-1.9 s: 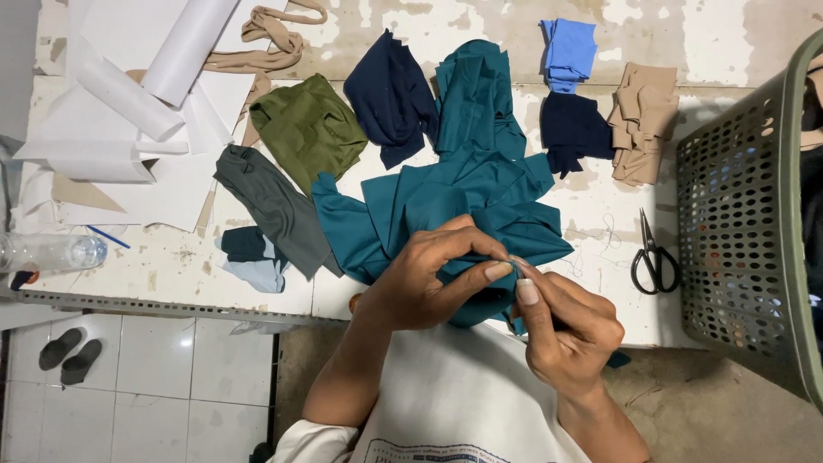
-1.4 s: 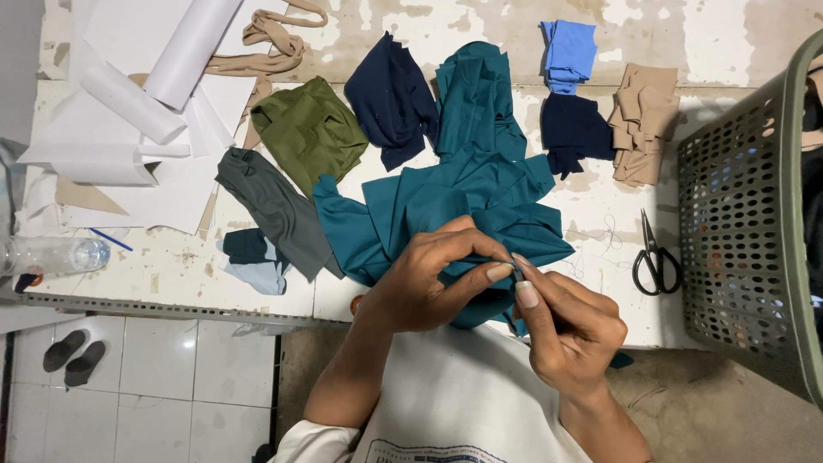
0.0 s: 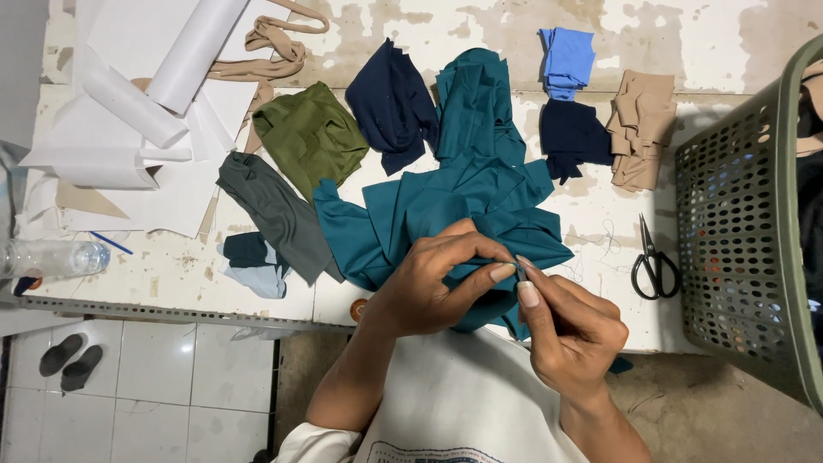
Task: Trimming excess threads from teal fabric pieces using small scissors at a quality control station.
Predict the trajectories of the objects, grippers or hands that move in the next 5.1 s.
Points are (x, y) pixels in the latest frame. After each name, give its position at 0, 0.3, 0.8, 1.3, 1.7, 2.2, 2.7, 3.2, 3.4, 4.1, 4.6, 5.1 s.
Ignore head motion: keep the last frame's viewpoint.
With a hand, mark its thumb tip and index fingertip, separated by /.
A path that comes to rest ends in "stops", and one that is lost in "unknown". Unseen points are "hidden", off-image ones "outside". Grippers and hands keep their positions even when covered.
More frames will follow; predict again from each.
teal fabric piece: (460, 255) (461, 254) (463, 252) (473, 266) (470, 283) (471, 292) (483, 276) (480, 250) (482, 246) (478, 252) (472, 256) (469, 254)
red-handled thread snips: (522, 275) (523, 274) (525, 270) (559, 254) (539, 273) (545, 284) (563, 272) (608, 287) (569, 289) (549, 285) (538, 293) (541, 297)
left hand: (505, 270)/(510, 267) (505, 270)/(511, 265) (508, 267)/(513, 264) (506, 260)/(514, 257) (474, 259)/(481, 256) (479, 279)/(487, 271) (497, 257)/(497, 268) (512, 275)/(512, 285) (518, 286)/(526, 286) (511, 310)/(526, 295) (512, 305)/(517, 300) (507, 303)/(517, 296)
right hand: (524, 286)/(525, 260) (526, 284)/(525, 260) (528, 281)/(526, 260) (559, 267)/(549, 236) (499, 292)/(509, 247) (500, 294)/(510, 247) (533, 257)/(559, 236) (571, 269)/(606, 246) (572, 297)/(567, 267) (550, 293)/(560, 273) (539, 302)/(550, 285) (539, 305)/(554, 284)

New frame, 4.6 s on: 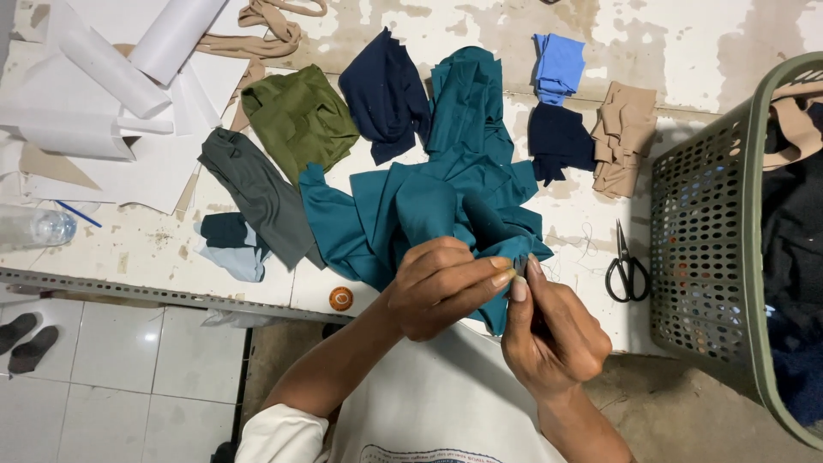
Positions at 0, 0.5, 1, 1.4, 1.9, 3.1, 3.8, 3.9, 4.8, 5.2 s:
teal fabric piece: (460, 231) (458, 229) (450, 230) (443, 229) (444, 231) (457, 243) (443, 255) (442, 258) (442, 260) (445, 265)
red-handled thread snips: (522, 273) (525, 276) (517, 271) (512, 270) (512, 269) (543, 309) (534, 297) (526, 296) (527, 267) (506, 271)
left hand: (497, 282)/(503, 276) (492, 279)/(503, 272) (483, 274)/(497, 270) (477, 275)/(488, 270) (485, 272)/(487, 272) (485, 288)/(488, 272) (473, 286)/(482, 283) (473, 291)/(479, 286) (440, 263)/(450, 229) (427, 270)/(438, 264)
right hand: (523, 282)/(534, 265) (522, 284)/(538, 263) (512, 276)/(530, 258) (509, 275)/(523, 259) (510, 278)/(521, 263) (494, 292)/(551, 260) (529, 311)/(521, 265) (522, 306)/(514, 268) (487, 293)/(500, 244) (482, 277)/(478, 252)

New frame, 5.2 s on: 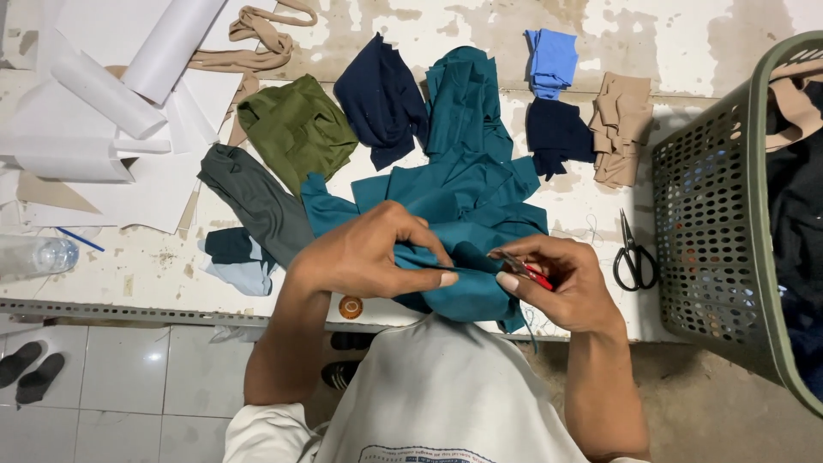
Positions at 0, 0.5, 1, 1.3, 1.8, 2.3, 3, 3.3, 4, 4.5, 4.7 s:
teal fabric piece: (465, 268) (464, 267) (465, 265) (454, 266) (465, 273) (486, 284) (483, 295) (480, 297) (487, 305) (489, 313) (485, 312)
red-handled thread snips: (526, 270) (520, 267) (608, 242) (526, 268) (579, 263) (587, 268) (572, 277) (559, 280) (581, 283) (562, 305) (567, 321)
left hand: (450, 275)/(460, 268) (448, 279)/(450, 279) (447, 256)/(450, 262) (443, 220)/(443, 239) (460, 271)/(449, 225) (498, 278)/(494, 284) (496, 289)/(450, 310) (489, 297)/(440, 321) (496, 294)/(443, 321) (495, 297)/(442, 325) (498, 308)/(444, 333)
right hand: (501, 278)/(496, 253) (492, 263)/(499, 264) (575, 205)/(591, 197) (483, 272)/(491, 241) (541, 263)/(546, 246) (549, 268)/(550, 253) (521, 290)/(528, 255) (497, 290)/(519, 264) (515, 281)/(535, 246) (528, 313)/(517, 270) (546, 321)/(524, 289)

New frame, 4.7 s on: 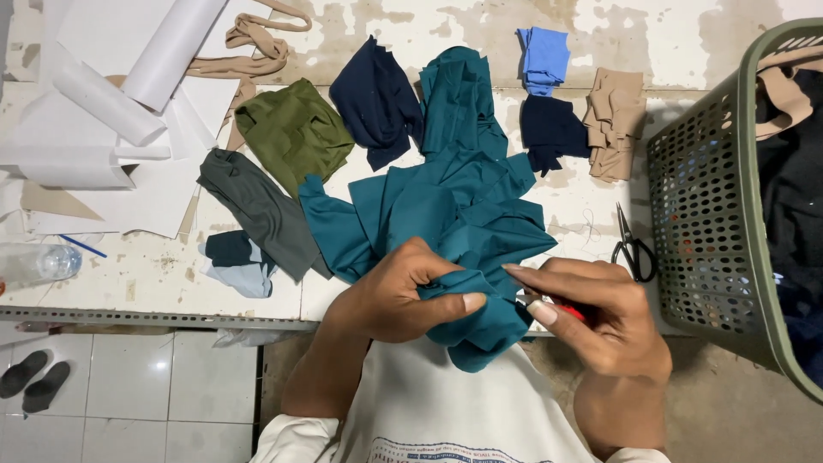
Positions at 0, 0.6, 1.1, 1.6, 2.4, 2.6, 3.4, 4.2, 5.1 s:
teal fabric piece: (472, 298) (470, 318) (473, 329) (474, 326) (471, 322) (469, 322) (470, 325) (471, 322) (451, 280)
red-handled thread snips: (553, 306) (527, 321) (525, 322) (530, 319) (523, 311) (522, 311) (524, 314) (524, 310) (541, 296)
left hand: (484, 294)/(433, 321) (494, 305)/(440, 315) (501, 308)/(457, 324) (500, 305)/(456, 314) (497, 299)/(455, 315) (498, 300)/(453, 313) (499, 300)/(450, 309) (498, 298)/(449, 310) (441, 240)/(410, 280)
right hand: (533, 307)/(511, 276) (530, 328)/(524, 305) (529, 326)/(527, 309) (539, 324)/(539, 297) (528, 316)/(529, 292) (527, 318)/(528, 292) (538, 316)/(529, 295) (542, 314)/(528, 289) (505, 313)/(511, 288)

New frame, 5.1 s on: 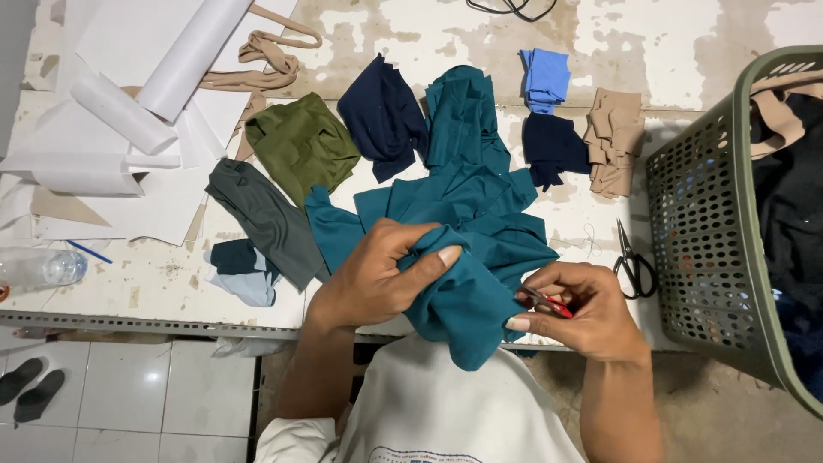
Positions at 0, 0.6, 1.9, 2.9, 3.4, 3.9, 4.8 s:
teal fabric piece: (460, 286) (420, 258) (420, 262) (423, 261) (414, 259) (452, 262) (453, 256)
red-handled thread snips: (547, 302) (519, 243) (536, 285) (543, 302) (542, 313) (551, 254) (572, 250)
left hand: (453, 245)/(421, 283) (484, 369)/(494, 371) (474, 291)/(454, 275) (401, 254)/(411, 239) (410, 247)/(407, 228) (508, 279)/(497, 288) (496, 295)/(484, 275)
right hand: (512, 319)/(518, 294) (488, 242)/(497, 239) (501, 270)/(516, 276) (490, 303)/(525, 304) (489, 317)/(519, 314) (501, 247)/(532, 254) (527, 234)/(552, 252)

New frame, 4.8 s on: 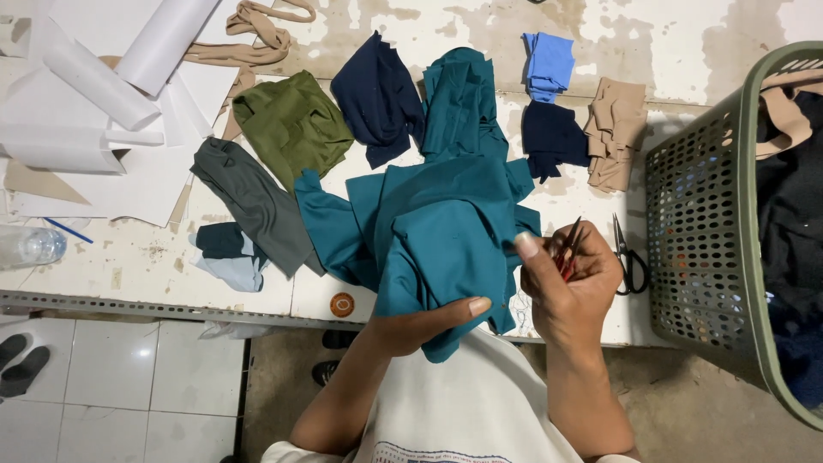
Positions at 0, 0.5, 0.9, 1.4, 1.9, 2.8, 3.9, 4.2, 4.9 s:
teal fabric piece: (445, 255) (446, 257) (446, 256) (452, 260) (453, 261) (461, 278) (468, 283) stops
red-handled thread snips: (568, 255) (567, 275) (593, 272) (573, 284) (595, 290) (552, 306) (559, 305) stops
left hand: (487, 298)/(476, 276) (472, 307)/(459, 271) (463, 313)/(448, 268) (485, 318)/(464, 262) (513, 274)/(493, 304) (537, 319)/(540, 281) (529, 346)/(555, 318) (531, 355)/(554, 322) (516, 318)/(548, 313)
right hand: (522, 235)/(547, 255) (502, 266)/(539, 273) (529, 262)/(565, 269) (512, 272)/(548, 275) (536, 263)/(573, 279) (562, 319)/(552, 287) (570, 317)/(549, 296) (566, 316)/(543, 299) (567, 320)/(554, 297)

